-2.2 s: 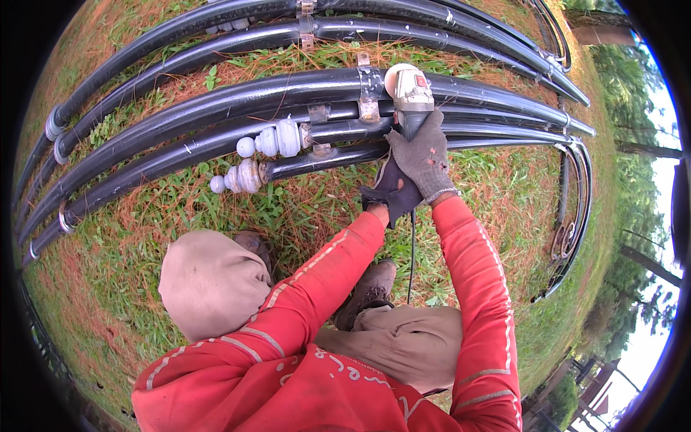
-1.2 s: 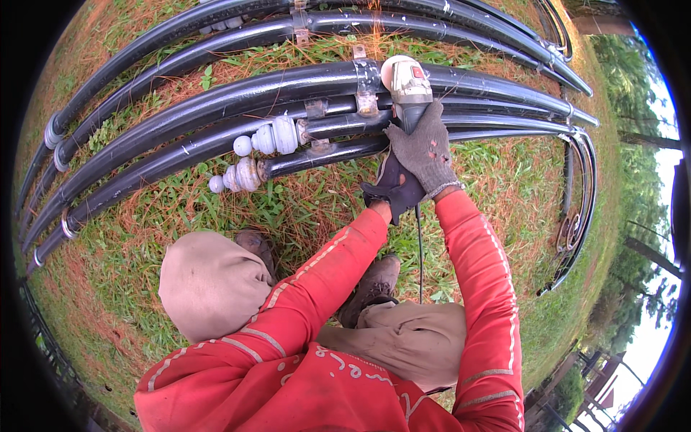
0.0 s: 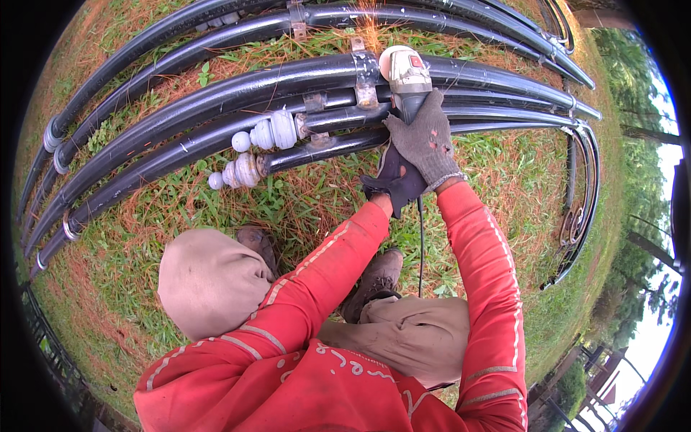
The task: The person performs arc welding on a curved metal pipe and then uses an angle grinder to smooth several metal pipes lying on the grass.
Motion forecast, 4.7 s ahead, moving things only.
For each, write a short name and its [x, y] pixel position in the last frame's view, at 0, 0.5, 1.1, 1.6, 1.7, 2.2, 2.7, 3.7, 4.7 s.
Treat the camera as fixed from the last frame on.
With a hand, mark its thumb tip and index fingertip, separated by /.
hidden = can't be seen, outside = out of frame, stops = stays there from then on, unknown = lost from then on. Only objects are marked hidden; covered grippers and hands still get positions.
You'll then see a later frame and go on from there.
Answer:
corded angle grinder: [410, 93] [412, 93] [423, 122] [401, 109] [402, 109] [399, 103] [399, 101] [425, 108] [408, 96]
left hand: [396, 133]/[425, 125] [396, 132]/[427, 125] [410, 184]/[437, 177] [395, 181]/[422, 175] [395, 181]/[422, 175] [392, 173]/[419, 166] [390, 165]/[418, 159] [412, 153]/[444, 150] [396, 147]/[422, 141]
right hand: [394, 120]/[425, 104] [396, 120]/[427, 103] [408, 152]/[428, 135] [383, 140]/[405, 117] [383, 140]/[405, 119] [378, 132]/[399, 107] [378, 127]/[397, 105] [404, 135]/[438, 119] [389, 127]/[421, 104]

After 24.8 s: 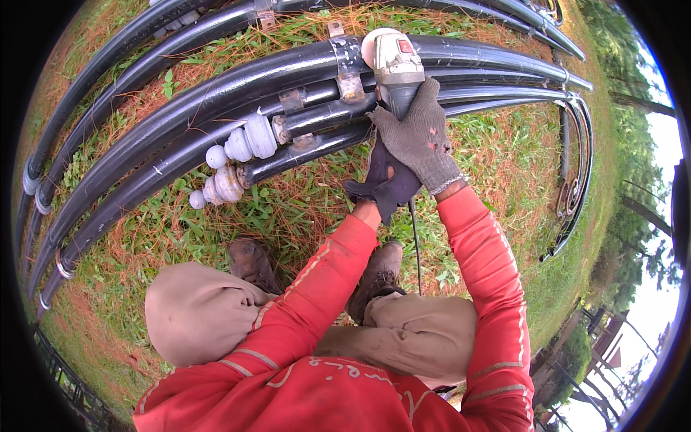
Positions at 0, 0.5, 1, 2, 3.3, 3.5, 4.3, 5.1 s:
corded angle grinder: [398, 84] [479, 116] [570, 210] [663, 225] [598, 106] [586, 98] [575, 91] [575, 94]
left hand: [380, 124]/[424, 117] [451, 159]/[479, 157] [516, 248]/[522, 246] [652, 241]/[644, 243] unknown
right hand: [378, 112]/[416, 92] [465, 140]/[494, 132] [590, 238]/[595, 225] unknown

